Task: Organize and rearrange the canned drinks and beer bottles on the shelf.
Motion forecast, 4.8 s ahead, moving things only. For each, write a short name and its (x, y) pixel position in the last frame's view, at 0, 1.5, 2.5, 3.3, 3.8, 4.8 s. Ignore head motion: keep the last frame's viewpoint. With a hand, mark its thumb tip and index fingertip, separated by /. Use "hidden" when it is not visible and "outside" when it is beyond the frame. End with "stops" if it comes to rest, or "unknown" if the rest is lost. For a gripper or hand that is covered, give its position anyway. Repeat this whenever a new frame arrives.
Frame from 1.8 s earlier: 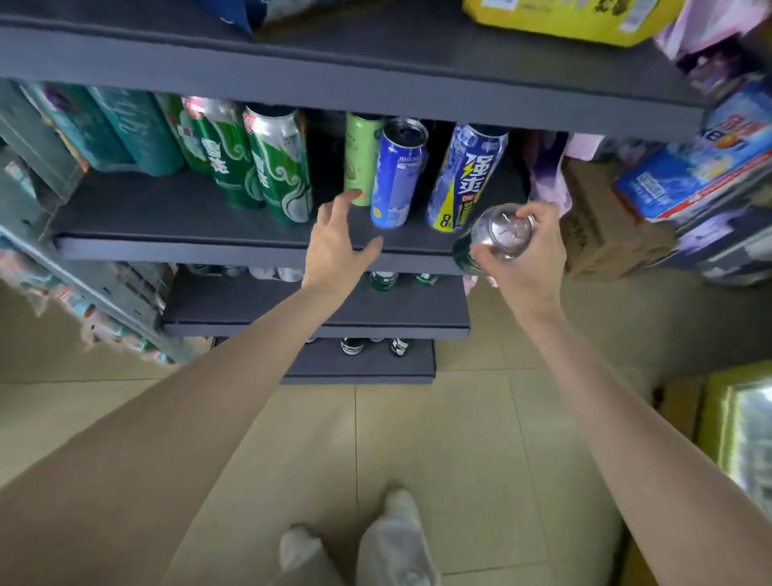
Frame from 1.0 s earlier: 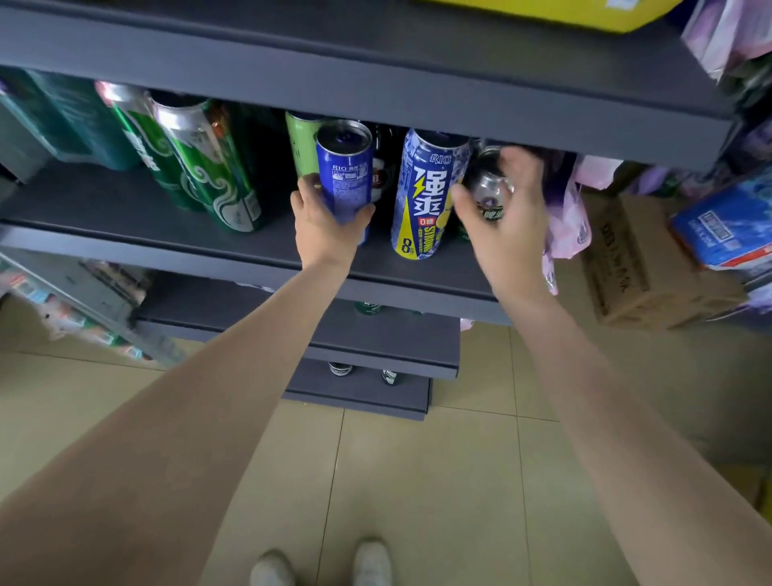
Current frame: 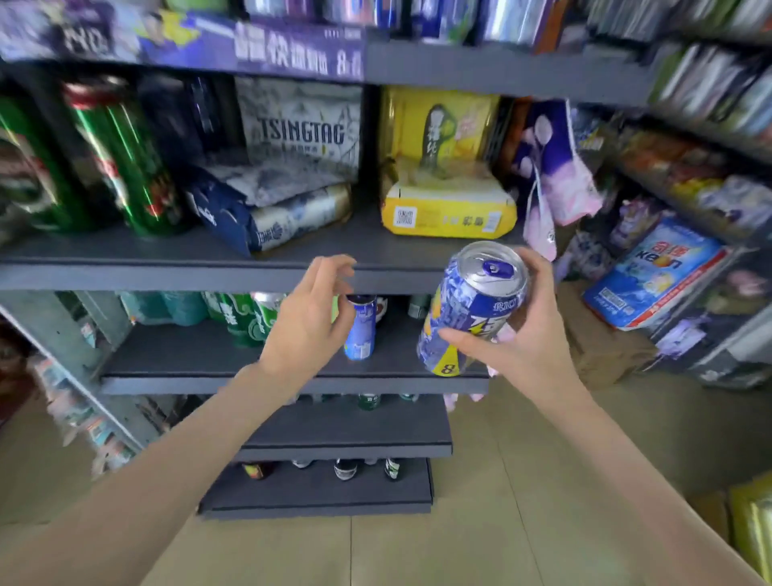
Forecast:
tall blue and yellow Strong can: (470, 308) outside outside stops
slim blue can: (359, 327) (359, 327) (359, 327) (356, 329) (239, 322) outside
left hand: (340, 297)/(348, 266) outside (293, 306)/(297, 274) (257, 383)/(262, 359) (119, 344)/(140, 319) outside
right hand: (439, 334)/(498, 255) outside (415, 289)/(415, 283) (341, 344)/(352, 313) (219, 332)/(238, 282) outside

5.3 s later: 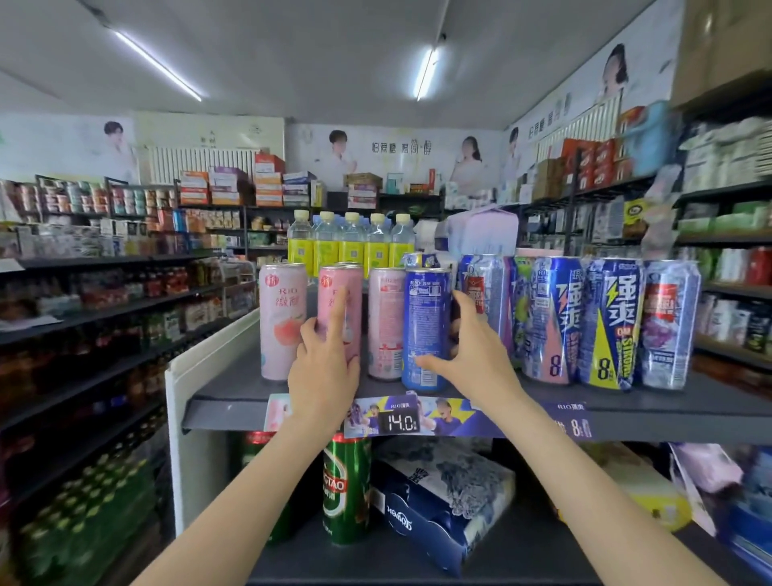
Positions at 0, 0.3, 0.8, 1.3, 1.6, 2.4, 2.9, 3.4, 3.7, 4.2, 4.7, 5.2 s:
slim blue can: (427, 329) (405, 328) (390, 323) stops
slim light green Rio can: (425, 339) (425, 339) (425, 339) (431, 310) (432, 316) (354, 324) (333, 317) stops
left hand: (354, 352)/(336, 287) (345, 359)/(339, 293) (327, 380)/(335, 326) (324, 382)/(333, 333) (357, 365)/(356, 326) (280, 371)/(288, 325) (268, 381)/(271, 339) (338, 517)/(355, 480) outside outside outside outside
right hand: (413, 358)/(448, 286) (390, 351)/(426, 295) (385, 349)/(403, 321) (405, 343)/(443, 309) (402, 342)/(449, 317) (334, 364)/(368, 333) (327, 362)/(362, 330) (437, 461)/(448, 428) outside/(547, 585) outside outside outside

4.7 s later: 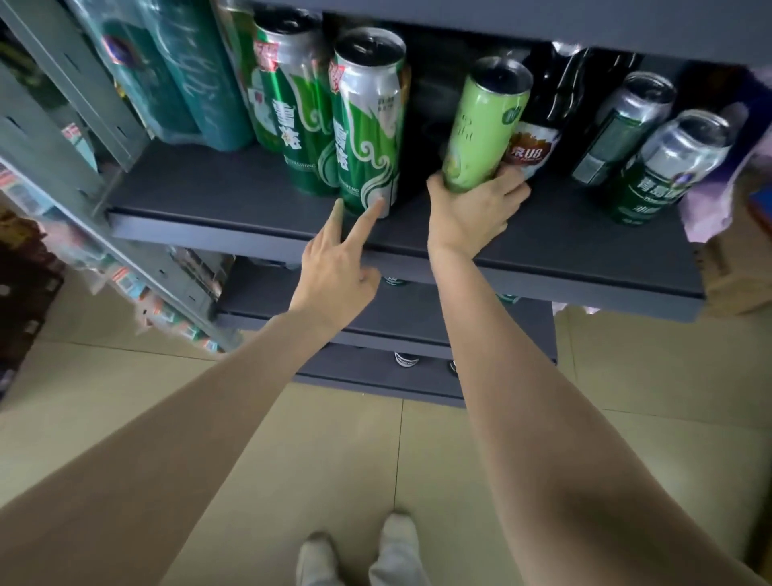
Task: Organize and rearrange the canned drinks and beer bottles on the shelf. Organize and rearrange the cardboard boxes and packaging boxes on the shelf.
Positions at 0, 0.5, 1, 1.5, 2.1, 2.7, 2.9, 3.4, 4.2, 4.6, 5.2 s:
slim light green Rio can: (485, 124) (503, 262) hidden hidden hidden hidden hidden hidden hidden hidden hidden
left hand: (366, 262)/(376, 189) (300, 230)/(332, 151) unknown
right hand: (438, 173)/(497, 173) (453, 322)/(500, 248) unknown

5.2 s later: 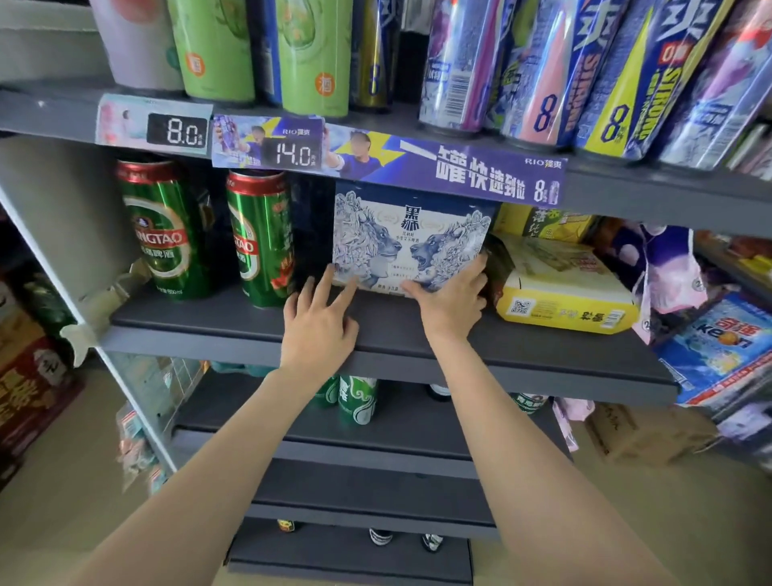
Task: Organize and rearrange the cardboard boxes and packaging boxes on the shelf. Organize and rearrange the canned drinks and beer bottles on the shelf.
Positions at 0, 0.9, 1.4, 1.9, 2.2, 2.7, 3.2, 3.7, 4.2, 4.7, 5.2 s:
blue and white cardboard beer pack: (410, 242) (407, 231) (407, 231) (407, 231) (407, 231) (403, 231) stops
yellow cardboard beer pack: (563, 285) (559, 286) (576, 301) (569, 271) (548, 273) (534, 260) (526, 243) (533, 243) stops
tall green Tsingtao can with red rim: (163, 227) (163, 227) (163, 227) (163, 227) (163, 227) (163, 227) (163, 227) (163, 227) (163, 221) (201, 244) (365, 455)
tall green Tsingtao can with red rim: (262, 238) (262, 238) (262, 238) (262, 238) (262, 238) (262, 238) (262, 238) (262, 238) (264, 236) (435, 402) (495, 499)
left hand: (347, 314)/(353, 273) (461, 331)/(440, 283) (533, 329)/(504, 275) (582, 243)/(527, 227) (533, 297)/(484, 216) (446, 298)/(416, 243) (415, 284)/(404, 238) (299, 333)/(307, 302) (194, 287)/(119, 249) (247, 303)/(202, 269) (383, 523)/(365, 459)
right hand: (404, 280)/(481, 253) (581, 335)/(625, 299) (606, 343)/(644, 294) (641, 255)/(672, 237) (556, 286)/(633, 252) (497, 297)/(594, 260) (488, 281)/(565, 255) (411, 295)/(440, 255) (236, 283)/(283, 243) (375, 439)/(426, 384) (455, 529)/(487, 484)

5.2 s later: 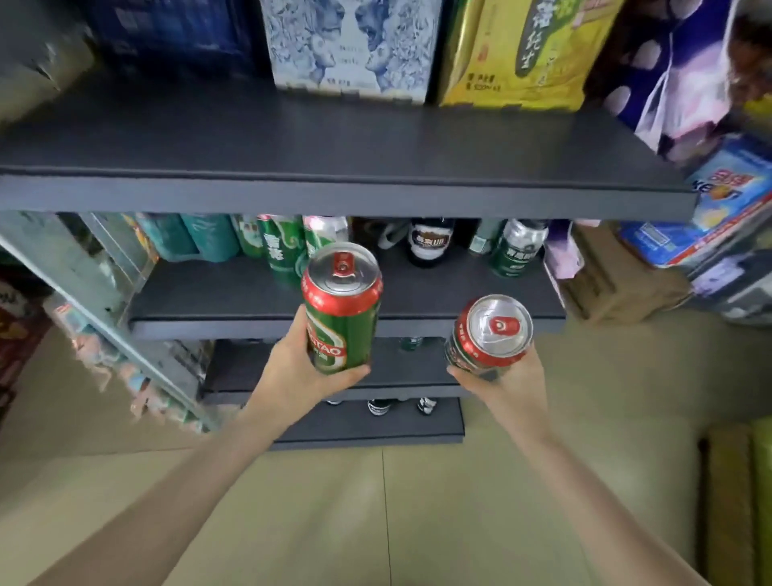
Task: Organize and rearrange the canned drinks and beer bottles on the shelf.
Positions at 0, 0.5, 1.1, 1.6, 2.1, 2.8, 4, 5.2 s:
tall green Tsingtao can with red rim: (341, 308) (388, 259) (374, 223) (359, 208) (364, 181) (364, 184) (364, 184) hidden
tall green Tsingtao can with red rim: (489, 337) (497, 252) (498, 246) (446, 245) (412, 241) (410, 216) (410, 216) hidden
dark beer bottle with white and red label: (429, 240) (429, 240) (429, 240) (429, 240) (429, 240) (448, 261) (429, 474) (349, 414)
left hand: (370, 373)/(343, 313) (418, 305)/(389, 271) (404, 269)/(362, 245) (387, 263)/(345, 238) (392, 262)/(375, 232) (418, 284)/(423, 255) (360, 390)/(370, 376) (322, 393)/(319, 372)
right hand: (448, 374)/(480, 331) (466, 281)/(498, 254) (469, 292)/(504, 267) (434, 293)/(454, 276) (420, 283)/(423, 253) (431, 245)/(451, 207) (434, 458)/(444, 406) (346, 417)/(364, 394)

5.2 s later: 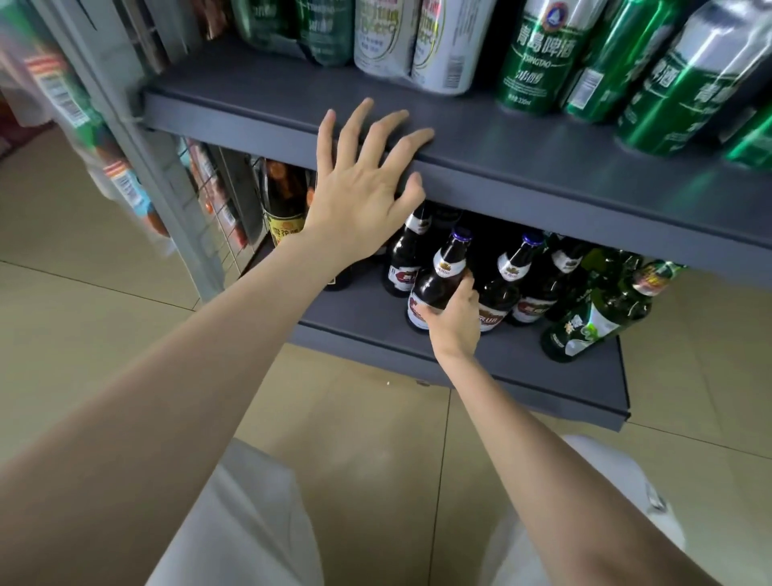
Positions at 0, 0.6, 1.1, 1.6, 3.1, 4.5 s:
dark beer bottle with white and red label: (439, 282) (443, 276) (450, 256) (452, 251) (452, 251) hidden
short green and silver beer can: (690, 82) (690, 82) (690, 82) (690, 82) (753, 55) outside
left hand: (413, 169)/(414, 133) (410, 170)/(418, 126) (410, 172)/(418, 127) (406, 189)/(412, 136) (500, 96)/(520, 19) unknown
right hand: (419, 302)/(464, 271) (427, 301)/(442, 311) (430, 269)/(454, 276) (469, 314)/(505, 318) (726, 67)/outside unknown

